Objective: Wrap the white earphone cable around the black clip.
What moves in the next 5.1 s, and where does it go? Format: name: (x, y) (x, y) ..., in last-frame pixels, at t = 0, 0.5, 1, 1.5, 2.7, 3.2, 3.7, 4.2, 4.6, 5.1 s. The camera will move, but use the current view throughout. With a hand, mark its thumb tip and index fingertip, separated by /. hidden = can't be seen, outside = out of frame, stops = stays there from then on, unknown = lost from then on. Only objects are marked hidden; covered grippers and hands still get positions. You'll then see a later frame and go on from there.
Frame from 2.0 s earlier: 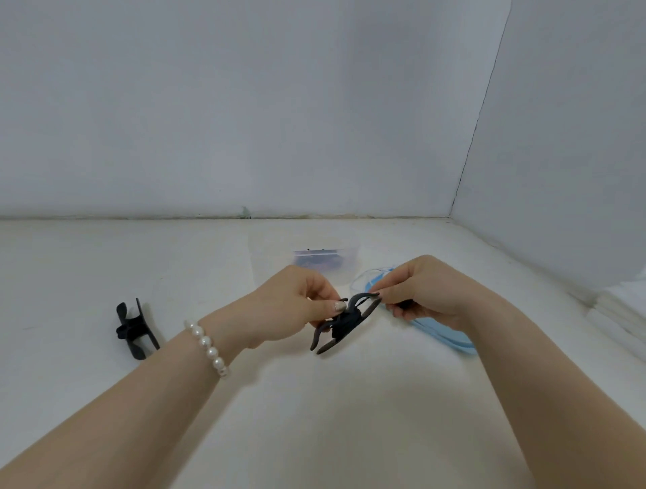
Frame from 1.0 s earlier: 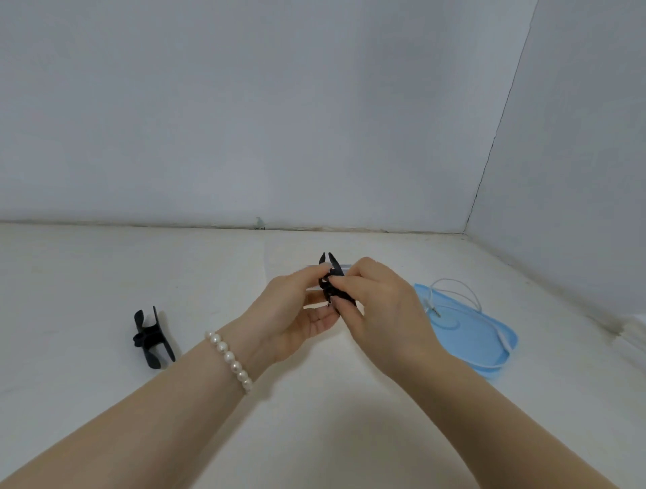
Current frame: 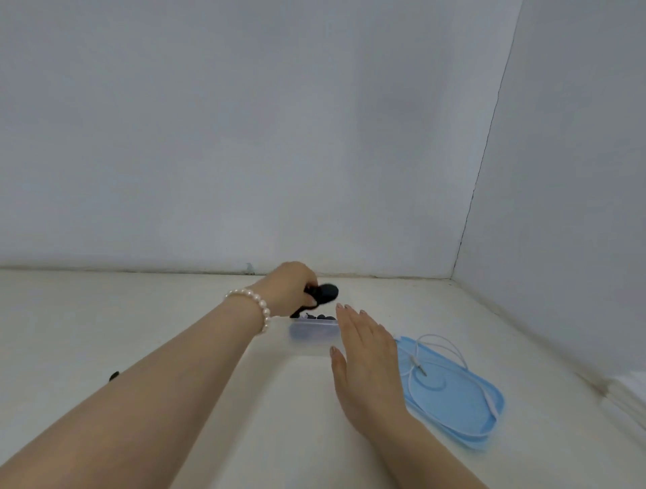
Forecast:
black cable clip: (317, 296) (329, 327) (313, 340) stops
black earphones: (310, 299) (311, 311) (312, 323) stops
black cable clip: (114, 376) (114, 376) (114, 376) (114, 376) (303, 384) (315, 355) (314, 365) (331, 402) (325, 402) (336, 405)
white earphones: (434, 371) (434, 371) (434, 371) (434, 371) (418, 378) (357, 391) (352, 380) (439, 371) (353, 394) (356, 398)
left hand: (313, 297)/(311, 294) (322, 328)/(316, 329) (301, 271)/(298, 289) (185, 364)/(179, 352) (305, 353)/(310, 321) (323, 346)/(332, 323) (322, 362)/(330, 348) (341, 391)/(341, 391) (339, 389)/(340, 397) (331, 410)/(346, 391)
right hand: (338, 348)/(338, 312) (341, 345)/(335, 307) (388, 345)/(380, 320) (427, 331)/(429, 337) (330, 346)/(314, 367) (324, 350)/(332, 361) (354, 381)/(341, 395) (335, 392)/(348, 407) (338, 378)/(338, 387) (348, 375)/(350, 384)

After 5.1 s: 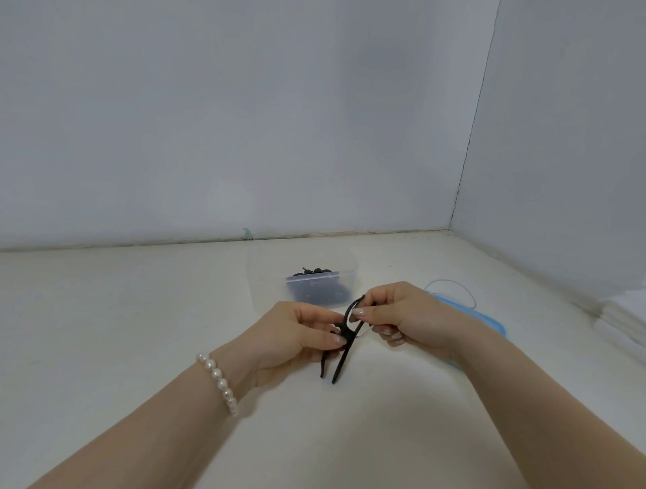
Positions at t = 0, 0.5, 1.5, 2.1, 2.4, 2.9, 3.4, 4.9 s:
black cable clip: (344, 336) (350, 337) (335, 322) (321, 292) (334, 301) (327, 300) (295, 265) (355, 323)
white earphones: (362, 331) (400, 308) (364, 305) (325, 306) (339, 311) (331, 309) (304, 317) (388, 304)
left hand: (339, 347)/(352, 329) (341, 348)/(354, 336) (332, 315)/(336, 335) (324, 305)/(332, 313) (338, 318)/(350, 324) (327, 310)/(337, 322) (292, 273)/(307, 280) (347, 319)/(363, 323)
right hand: (354, 315)/(356, 322) (385, 298)/(375, 294) (368, 298)/(366, 291) (325, 335)/(312, 337) (345, 339)/(337, 344) (340, 331)/(326, 339) (309, 340)/(305, 337) (385, 296)/(399, 303)

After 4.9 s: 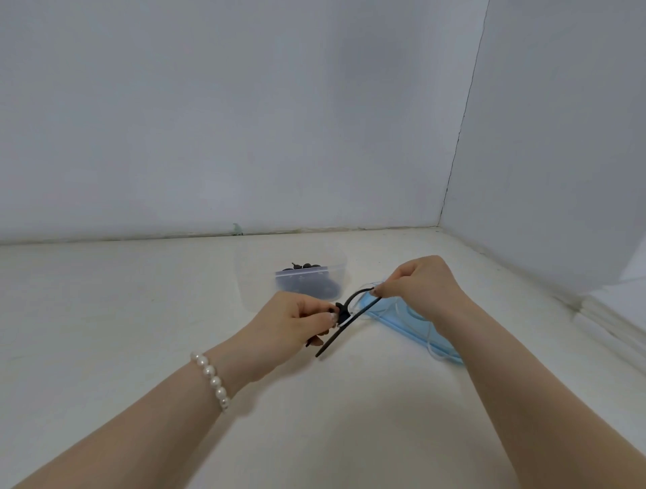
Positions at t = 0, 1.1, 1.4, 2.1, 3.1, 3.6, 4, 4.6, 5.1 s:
black cable clip: (341, 318) (356, 334) (345, 325) (337, 313) (329, 296) (321, 295) (304, 285) (300, 275) (338, 307)
white earphones: (374, 298) (364, 333) (377, 306) (355, 301) (394, 294) (384, 350) (304, 306) (300, 308) (341, 307)
left hand: (334, 314)/(350, 317) (344, 335)/(360, 335) (338, 324)/(349, 326) (328, 308)/(336, 315) (328, 297)/(333, 295) (314, 287)/(322, 304) (299, 279)/(308, 303) (298, 280)/(314, 278) (335, 305)/(344, 309)
right hand: (372, 290)/(386, 298) (368, 290)/(378, 291) (372, 288)/(377, 286) (369, 284)/(371, 288) (370, 275)/(378, 280) (343, 269)/(346, 285) (297, 311)/(306, 323) (293, 330)/(294, 338) (356, 299)/(379, 306)

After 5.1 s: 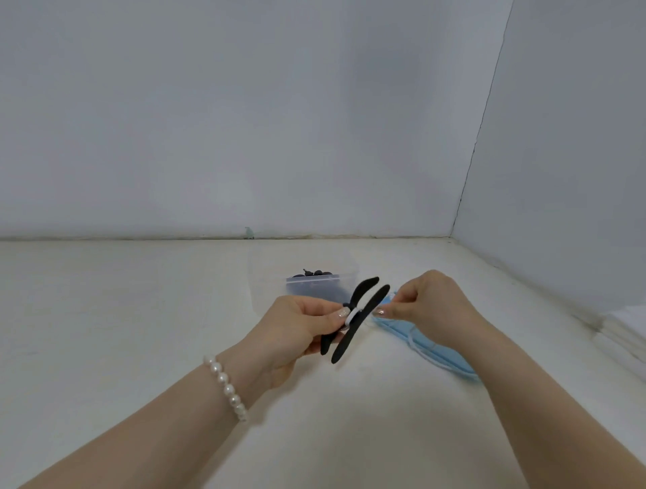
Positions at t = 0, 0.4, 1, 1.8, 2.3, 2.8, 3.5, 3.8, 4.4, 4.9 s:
black cable clip: (352, 318) (358, 344) (341, 313) (358, 337) (343, 342) (301, 272) (252, 255) (282, 247) (281, 251) (339, 344)
white earphones: (355, 318) (365, 340) (351, 310) (365, 334) (353, 339) (323, 322) (305, 307) (316, 300) (316, 308) (363, 338)
left hand: (349, 315)/(359, 320) (353, 349)/(357, 345) (337, 310)/(328, 316) (351, 338)/(350, 339) (341, 335)/(329, 341) (297, 268)/(299, 279) (254, 252)/(261, 258) (277, 249)/(289, 253) (279, 252)/(289, 253) (329, 344)/(327, 341)
right hand: (370, 310)/(394, 319) (379, 309)/(389, 313) (353, 314)/(360, 323) (369, 320)/(391, 333) (380, 320)/(395, 333) (310, 364)/(361, 385) (316, 354)/(325, 374) (330, 376)/(360, 395) (333, 383)/(370, 399) (400, 312)/(419, 330)

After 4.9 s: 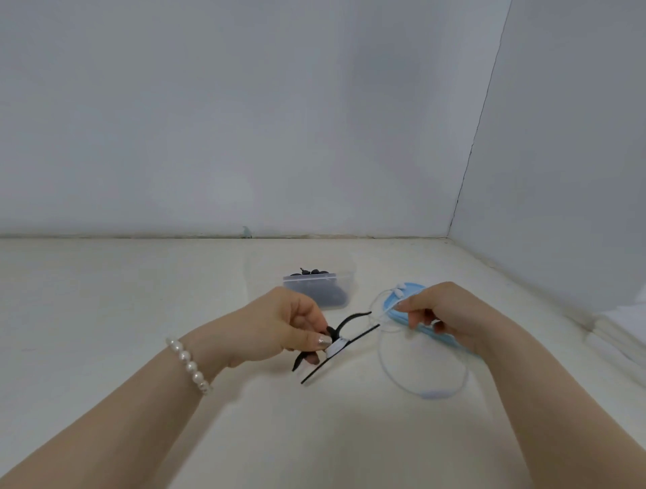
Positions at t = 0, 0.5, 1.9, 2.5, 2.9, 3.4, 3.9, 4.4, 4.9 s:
black cable clip: (335, 342) (312, 293) (320, 273) (289, 267) (336, 311) (331, 337) (316, 289) (348, 333) (325, 323)
white earphones: (358, 336) (334, 287) (330, 285) (297, 291) (341, 314) (335, 338) (319, 296) (351, 335) (331, 323)
left hand: (324, 342)/(323, 338) (303, 289)/(292, 296) (311, 277)/(305, 281) (290, 267)/(297, 275) (331, 310)/(326, 313) (330, 331)/(320, 332) (313, 289)/(308, 297) (340, 334)/(336, 329) (321, 323)/(314, 325)
right hand: (395, 311)/(414, 328) (358, 287)/(384, 311) (369, 267)/(353, 264) (302, 324)/(306, 347) (344, 320)/(360, 337) (364, 307)/(376, 321) (317, 357)/(310, 381) (359, 331)/(376, 339) (355, 309)/(357, 328)

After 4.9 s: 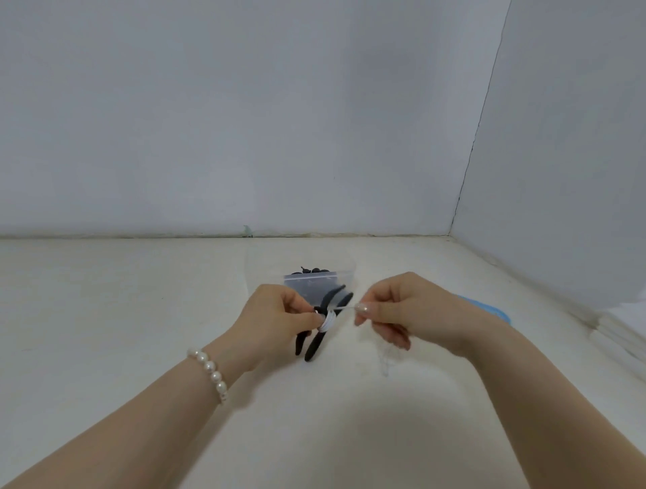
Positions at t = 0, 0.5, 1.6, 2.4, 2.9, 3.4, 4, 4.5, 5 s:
black cable clip: (324, 321) (326, 283) (313, 277) (343, 339) (323, 308) (333, 291) (330, 328) (313, 266) (330, 271)
white earphones: (330, 321) (326, 283) (316, 291) (351, 338) (328, 307) (332, 288) (337, 326) (312, 266) (326, 269)
left hand: (320, 320)/(313, 322) (319, 283)/(321, 294) (306, 280)/(312, 289) (340, 336)/(332, 336) (317, 303)/(310, 308) (329, 292)/(331, 303) (326, 322)/(319, 326) (309, 266)/(320, 279) (317, 270)/(330, 277)
right hand: (354, 306)/(356, 325) (340, 343)/(341, 366) (315, 350)/(308, 369) (370, 320)/(395, 327) (326, 334)/(324, 353) (339, 328)/(341, 351) (358, 312)/(376, 334) (298, 341)/(320, 381) (360, 313)/(365, 331)

